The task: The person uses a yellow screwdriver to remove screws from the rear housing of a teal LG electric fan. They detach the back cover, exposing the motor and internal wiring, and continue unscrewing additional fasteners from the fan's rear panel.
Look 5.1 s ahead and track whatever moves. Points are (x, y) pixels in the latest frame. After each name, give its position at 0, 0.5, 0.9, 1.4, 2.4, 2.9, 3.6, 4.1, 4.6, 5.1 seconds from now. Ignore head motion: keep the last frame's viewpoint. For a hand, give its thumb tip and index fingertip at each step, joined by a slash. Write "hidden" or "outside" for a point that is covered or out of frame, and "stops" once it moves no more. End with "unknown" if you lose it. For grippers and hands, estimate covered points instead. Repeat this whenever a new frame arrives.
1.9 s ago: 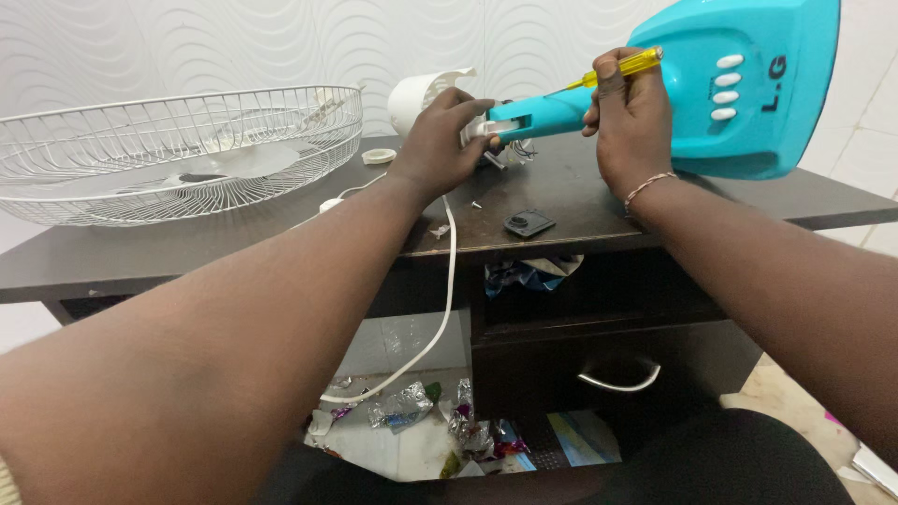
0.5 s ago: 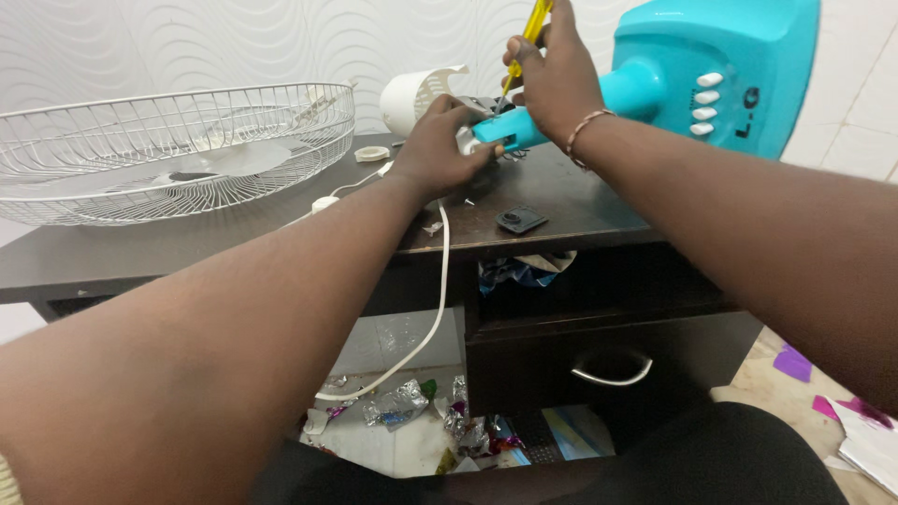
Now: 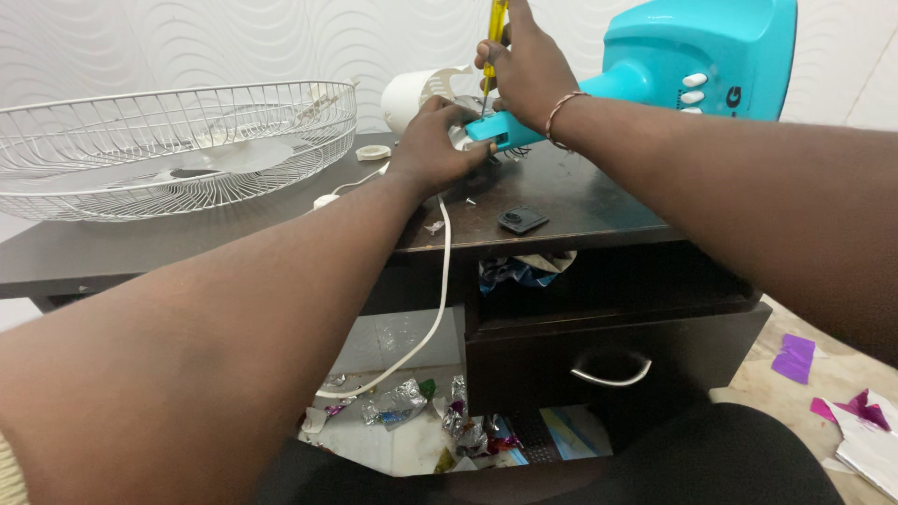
yellow screwdriver: (492, 48) (493, 52) (488, 63) (473, 65) (471, 68) (481, 65) (483, 64) (510, 66) (495, 61) (483, 62)
left hand: (489, 150)/(473, 119) (499, 156)/(468, 127) (500, 164)/(468, 136) (499, 163)/(473, 131) (501, 163)/(470, 136) stops
right hand: (485, 51)/(495, 19) (483, 51)/outside (485, 65)/(473, 2) (459, 70)/(445, 4) (458, 70)/(446, 17) (469, 68)/(459, 15) (463, 72)/(468, 15) (501, 76)/(528, 6) (481, 76)/outside (468, 75)/(478, 9)

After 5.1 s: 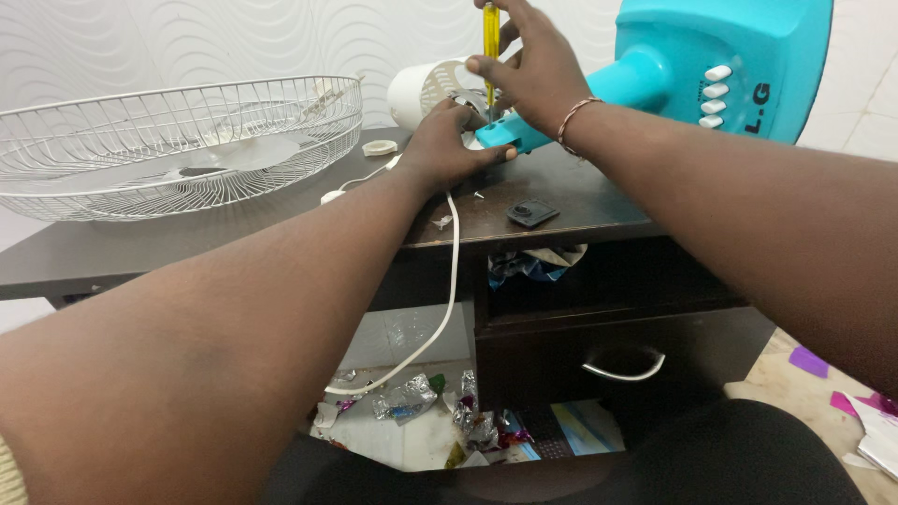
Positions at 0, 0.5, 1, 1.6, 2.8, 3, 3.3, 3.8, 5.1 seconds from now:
right hand: (476, 66)/outside (462, 66)/(467, 5) (461, 60)/(460, 13) (472, 57)/outside (465, 64)/(477, 9) (479, 52)/outside (477, 66)/outside stops

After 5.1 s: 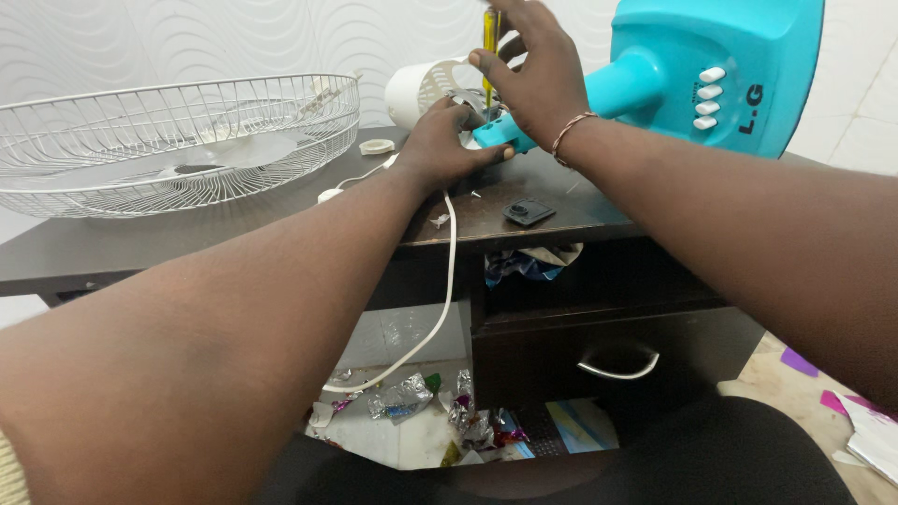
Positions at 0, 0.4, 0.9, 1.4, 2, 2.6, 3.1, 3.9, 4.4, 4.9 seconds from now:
yellow screwdriver: (488, 56) (489, 56) (502, 52) (500, 50) (519, 44) (577, 148) (578, 162) (586, 161) (583, 160) (575, 161)
left hand: (510, 160)/(477, 128) (509, 159)/(480, 130) (509, 159)/(479, 123) (511, 157)/(477, 122) (511, 156)/(477, 117) (513, 149)/(487, 118) (508, 140)/(487, 114) (511, 140)/(487, 111) (497, 119)/(491, 112) (497, 121)/(497, 113)
right hand: (473, 55)/outside (474, 64)/(477, 3) (491, 58)/outside (487, 53)/outside (516, 33)/outside (576, 72)/(573, 75) (537, 148)/(529, 151) (529, 108)/(518, 139) (524, 111)/(531, 140) (525, 107)/(524, 135)

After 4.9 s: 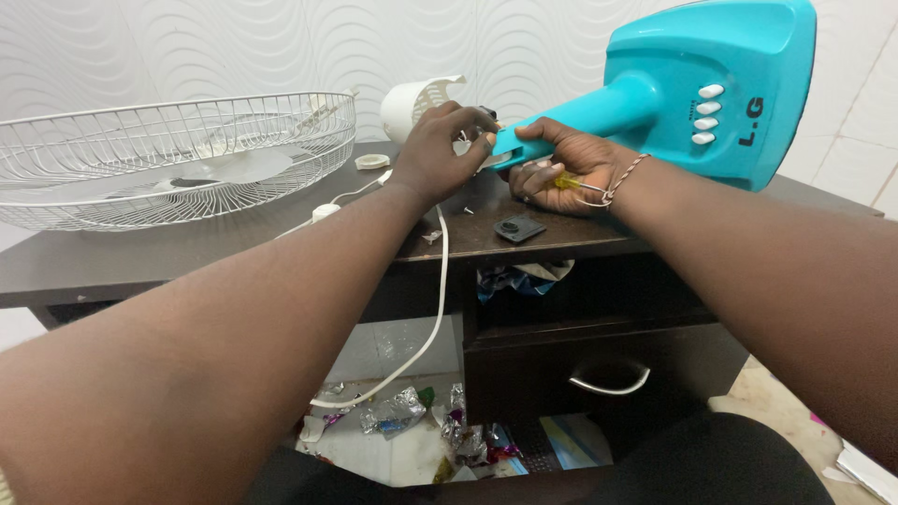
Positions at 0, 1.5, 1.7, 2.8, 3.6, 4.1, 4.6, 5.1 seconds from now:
yellow screwdriver: (567, 182) (569, 185) (570, 184) (571, 184) (570, 187) (571, 186) (584, 119) (534, 80)
teal fan stand: (648, 100) (648, 102) (647, 104) (650, 105) (649, 101) (650, 98) (675, 97) (659, 88)
left hand: (490, 142)/(490, 134) (489, 138)/(490, 129) (488, 139)/(491, 132) (509, 143)/(507, 151) (485, 136)/(486, 150) (480, 126)/(485, 148) (478, 125)/(484, 153) (483, 133)/(484, 154)
right hand: (518, 129)/(517, 156) (518, 138)/(519, 163) (516, 140)/(519, 165) (526, 130)/(521, 155) (515, 129)/(520, 166) (554, 148)/(546, 149) (603, 48)/(601, 58) (523, 22)/(521, 19)

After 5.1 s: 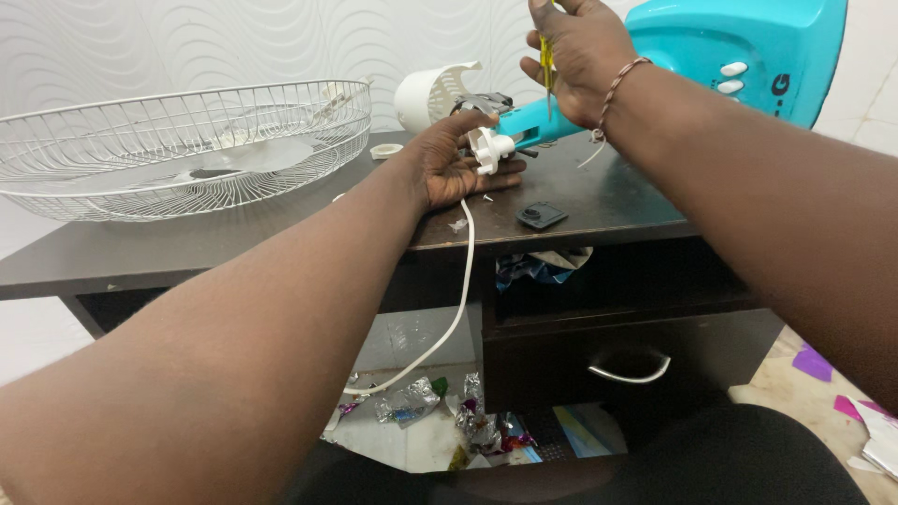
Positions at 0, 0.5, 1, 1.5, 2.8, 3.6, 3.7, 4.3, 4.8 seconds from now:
yellow screwdriver: (546, 62) (519, 54) (517, 50) (507, 52) (500, 52) (587, 157) (586, 170) (568, 165) (556, 161)
teal fan stand: (676, 67) (666, 74) (667, 75) (667, 74) (663, 73) (660, 83) stops
left hand: (494, 118)/(495, 140) (493, 121)/(491, 139) (495, 124)/(486, 143) (495, 123)/(494, 140) (494, 124)/(503, 135) (496, 122)/(499, 136) (494, 124)/(494, 137) (496, 119)/(501, 131) (500, 129)/(504, 119)
right hand: (534, 1)/outside (518, 9)/(520, 17) (508, 16)/(519, 20) (498, 14)/(505, 14) (493, 29)/(487, 19) (539, 126)/(541, 159) (546, 153)/(539, 172) (538, 111)/(536, 150) (539, 110)/(525, 144)

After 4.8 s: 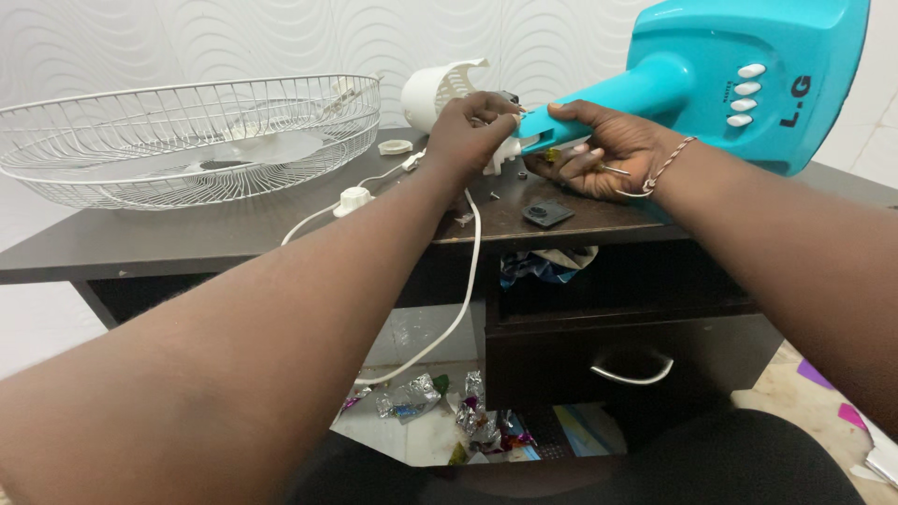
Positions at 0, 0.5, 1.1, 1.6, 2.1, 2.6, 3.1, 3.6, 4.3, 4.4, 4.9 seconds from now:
yellow screwdriver: (568, 159) (592, 163) (595, 166) (591, 169) (586, 171) (577, 170) (576, 169) (580, 163) (549, 91) (554, 65) outside
teal fan stand: (679, 81) (682, 80) (686, 80) (686, 81) (685, 83) (680, 83) (671, 87) (674, 82) (679, 125) (675, 118) (662, 88)
left hand: (513, 125)/(517, 116) (519, 121)/(516, 111) (516, 122)/(518, 120) (517, 132)/(508, 118) (514, 127)/(514, 118) (513, 125)/(514, 116) (503, 131)/(498, 114) (465, 141)/(451, 125) (464, 168)/(453, 163) (463, 170)/(453, 165) (459, 166)/(460, 166)
right hand: (553, 107)/(537, 141) (549, 116)/(557, 134) (556, 121)/(563, 143) (553, 118)/(561, 134) (550, 113)/(560, 133) (544, 117)/(551, 146) (536, 124)/(545, 146) (543, 126)/(552, 146) (535, 128)/(550, 131) (544, 102)/(555, 85) (639, 41)/(654, 22)

